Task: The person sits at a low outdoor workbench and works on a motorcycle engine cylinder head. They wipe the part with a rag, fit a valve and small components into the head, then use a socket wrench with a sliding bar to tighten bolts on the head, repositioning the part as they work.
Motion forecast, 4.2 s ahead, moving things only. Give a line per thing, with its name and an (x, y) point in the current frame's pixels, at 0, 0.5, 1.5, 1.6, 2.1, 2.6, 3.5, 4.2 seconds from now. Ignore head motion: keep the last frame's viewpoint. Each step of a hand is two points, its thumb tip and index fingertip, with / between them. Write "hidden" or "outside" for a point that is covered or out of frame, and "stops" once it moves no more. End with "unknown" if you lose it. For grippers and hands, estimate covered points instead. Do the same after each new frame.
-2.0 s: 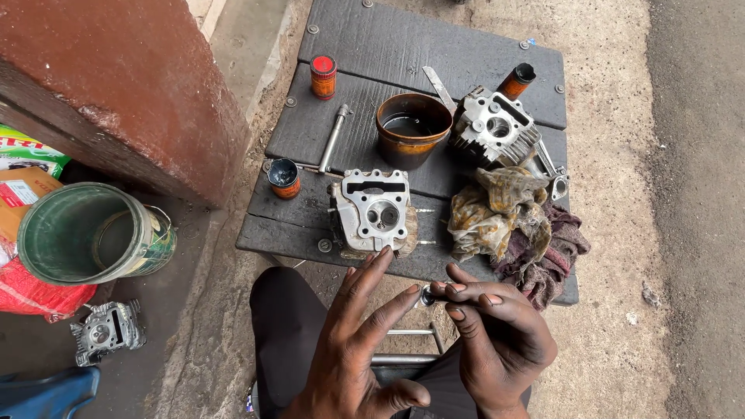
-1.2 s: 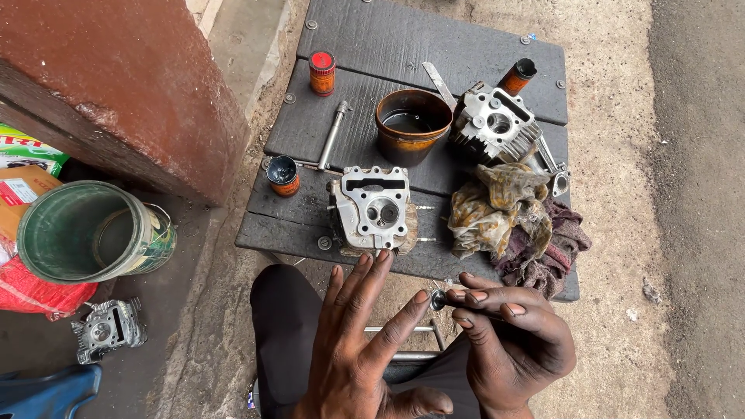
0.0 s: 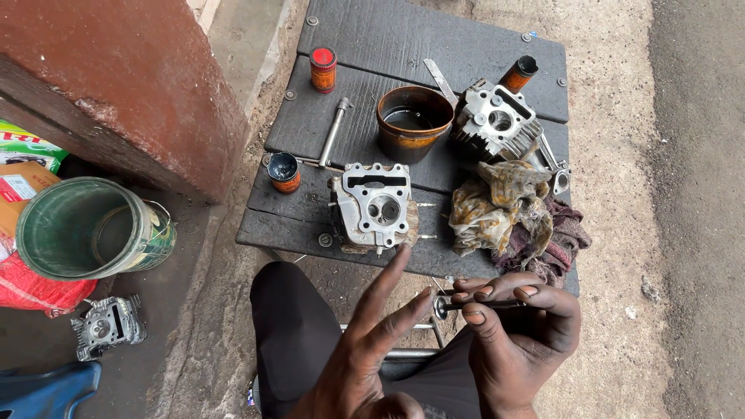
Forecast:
engine valve: (468, 306) (466, 310) (462, 310) (455, 313) (459, 314) (461, 318) (444, 314) (439, 137)
left hand: (416, 404)/(428, 288) (424, 404)/(430, 303) (348, 366)/(414, 293) (342, 357)/(418, 286) (328, 341)/(421, 303) (382, 395)/(421, 295) (312, 335)/(402, 288) (235, 365)/(289, 294)
right hand: (473, 309)/(521, 291) (475, 314)/(521, 295) (474, 313)/(522, 296) (467, 318)/(514, 301) (474, 318)/(515, 309) (476, 324)/(521, 307) (461, 323)/(505, 310) (463, 127)/(468, 120)

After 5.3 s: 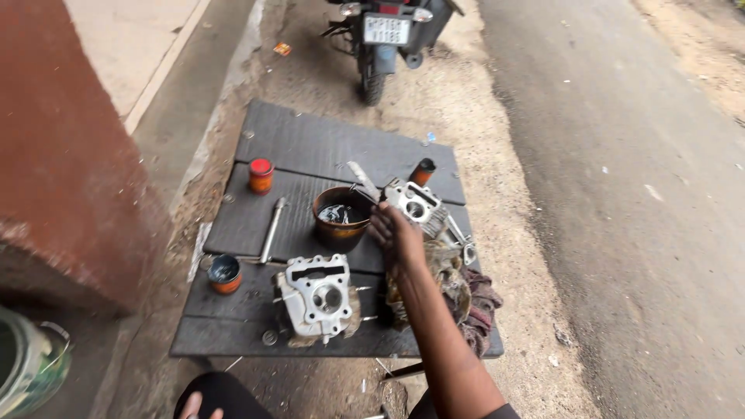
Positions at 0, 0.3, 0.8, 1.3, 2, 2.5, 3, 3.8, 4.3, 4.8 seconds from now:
engine valve: (365, 196) (367, 205) (362, 232) (334, 265) (366, 257) (343, 272) (343, 272) hidden hidden hidden
grimy cylinder head with two studs: (318, 299) (318, 299) (318, 299) (318, 299) (318, 299) (318, 299) (317, 283) (352, 304) (376, 286) (357, 278)
stained yellowish rag: (442, 285) (442, 285) (442, 285) (442, 285) (442, 285) (442, 285) (485, 275) (484, 288) (490, 288) (481, 349)
left hand: (218, 388)/(229, 364) (214, 405)/(223, 377) outside/(238, 380) outside/(243, 378) (245, 405)/(254, 360) (330, 323)/(279, 242) (340, 334)/(262, 288) (380, 347)/(312, 274) (412, 316)/(378, 245) (463, 385)/(437, 328)
right hand: (394, 202)/(391, 203) (374, 221)/(371, 219) (372, 245)/(389, 212) (336, 272)/(356, 258) (319, 305)/(351, 270) (365, 292)/(389, 259) (464, 291)/(475, 287) (464, 290)/(472, 303) (471, 290)/(482, 307) (510, 352)/(492, 336)

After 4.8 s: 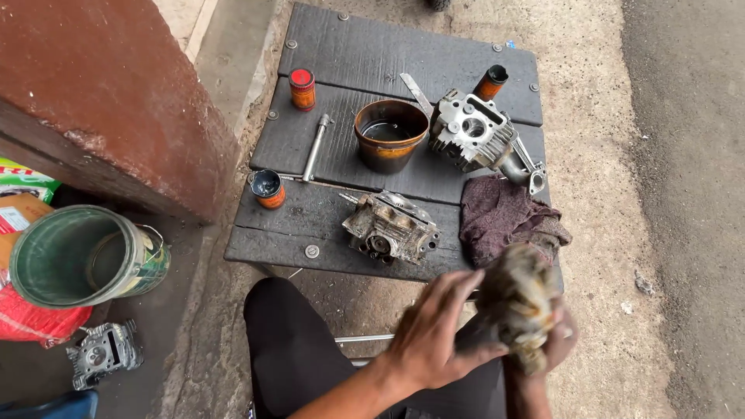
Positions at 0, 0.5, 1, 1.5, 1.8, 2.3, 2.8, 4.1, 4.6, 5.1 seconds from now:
stained yellowish rag: (519, 305) (513, 318) (481, 302) (519, 299) (490, 225) (494, 238) stops
T-handle socket wrench: (525, 154) (525, 154) (525, 154) (525, 154) (525, 154) (509, 143) (526, 136) outside outside outside
open-ended spanner: hidden hidden hidden hidden hidden (509, 161) (531, 150) (259, 8) (252, 5) (263, 25)
left hand: (495, 339)/(472, 279) (511, 353)/(530, 343) (501, 343)/(480, 281) (489, 299)/(517, 299) (486, 332)/(493, 306) (414, 274)/(420, 212) (410, 275)/(420, 210) (269, 16)/(277, 33) (262, 18)/(235, 20) (273, 31)/(253, 41)
right hand: (556, 310)/(537, 292) (547, 310)/(529, 301) (535, 340)/(495, 300) (500, 297)/(523, 273) (510, 238)/(531, 217) (520, 147)/(532, 143) (522, 163)/(538, 170) unknown

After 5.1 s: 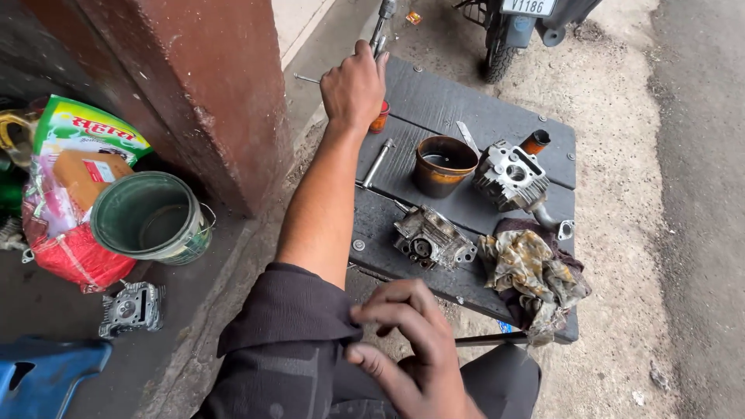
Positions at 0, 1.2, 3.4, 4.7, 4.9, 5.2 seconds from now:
T-handle socket wrench: (380, 28) (288, 32) (659, 175) (413, 312) (394, 311) (378, 293)
open-ended spanner: (380, 50) (324, 69) (609, 194) (455, 353) (518, 328) (489, 249)
left hand: (385, 56)/(366, 60) (300, 42)/(317, 54) outside (419, 349)/(419, 341) (392, 336)/(406, 336) (392, 329)/(396, 305)
right hand: (346, 354)/(357, 321) (379, 386)/(378, 374) (654, 184)/(639, 189) (452, 331)/(432, 316) (491, 301)/(490, 286) (454, 263)/(475, 213)

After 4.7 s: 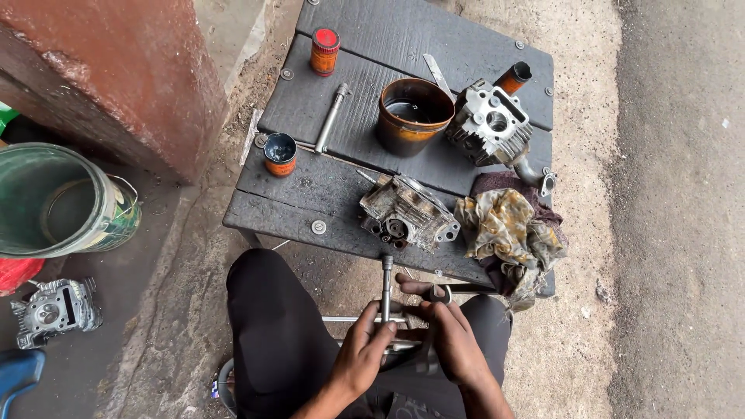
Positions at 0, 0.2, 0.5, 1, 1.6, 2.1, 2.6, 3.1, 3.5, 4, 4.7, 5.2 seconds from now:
grimy cylinder head with two studs: (407, 213) (407, 213) (408, 193) (418, 176) (429, 178) (434, 191) (435, 194) (431, 196) (431, 196) (431, 196) (436, 195) (447, 195)
T-handle socket wrench: (387, 297) (367, 299) (351, 289) (383, 250) (397, 251) (389, 253) (389, 262) (392, 260) (391, 264) (386, 269) (386, 255) (396, 260)
open-ended spanner: (433, 326) (503, 301) (471, 214) (472, 184) (477, 189) (480, 213) (484, 216) (499, 258) (436, 254) (475, 273) (474, 214) (478, 216)
left hand: (394, 324)/(393, 312) (364, 314)/(379, 309) (363, 313)/(366, 283) (386, 271)/(384, 250) (400, 270)/(400, 250) (382, 271)/(394, 259) (387, 281)/(389, 253) (388, 279)/(388, 253) (364, 289)/(382, 254) (387, 284)/(388, 261) (380, 273)/(384, 257) (393, 279)/(391, 249)
right hand: (429, 304)/(407, 288) (472, 272)/(471, 255) (431, 232)/(453, 170) (435, 199)/(462, 162) (435, 207)/(458, 171) (431, 232)/(466, 197) (432, 236)/(462, 200) (442, 255)/(469, 239) (407, 238)/(397, 253) (447, 253)/(437, 254) (441, 227)/(466, 189) (436, 235)/(464, 198)

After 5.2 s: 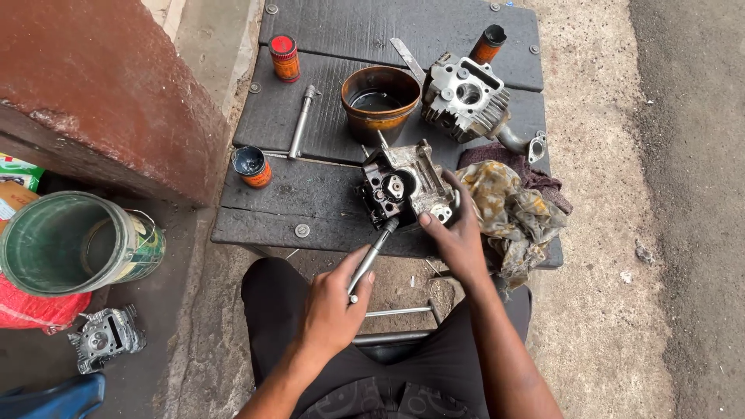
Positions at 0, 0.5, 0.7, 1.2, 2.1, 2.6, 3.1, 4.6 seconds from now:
grimy cylinder head with two studs: (406, 185) (391, 181) stops
T-handle socket wrench: (372, 256) (358, 248) (358, 251) (360, 261) (363, 254) (362, 254) (370, 249) (361, 259)
open-ended spanner: (455, 199) (422, 272) (410, 267) (413, 246) (414, 246) (402, 236) (399, 232) hidden
left hand: (371, 276)/(368, 246) (342, 277)/(356, 264) (331, 272)/(367, 276) (335, 273)/(368, 275) (347, 285)/(339, 257) (334, 270)/(326, 271) (356, 267)/(332, 284) (342, 304)/(305, 260)
right hand: (413, 225)/(442, 182) (416, 289)/(397, 290) (410, 283)/(405, 287) (416, 265)/(425, 268) (411, 258)/(415, 242) (408, 241)/(405, 261) (400, 236)/(410, 269) (445, 252)/(462, 225)

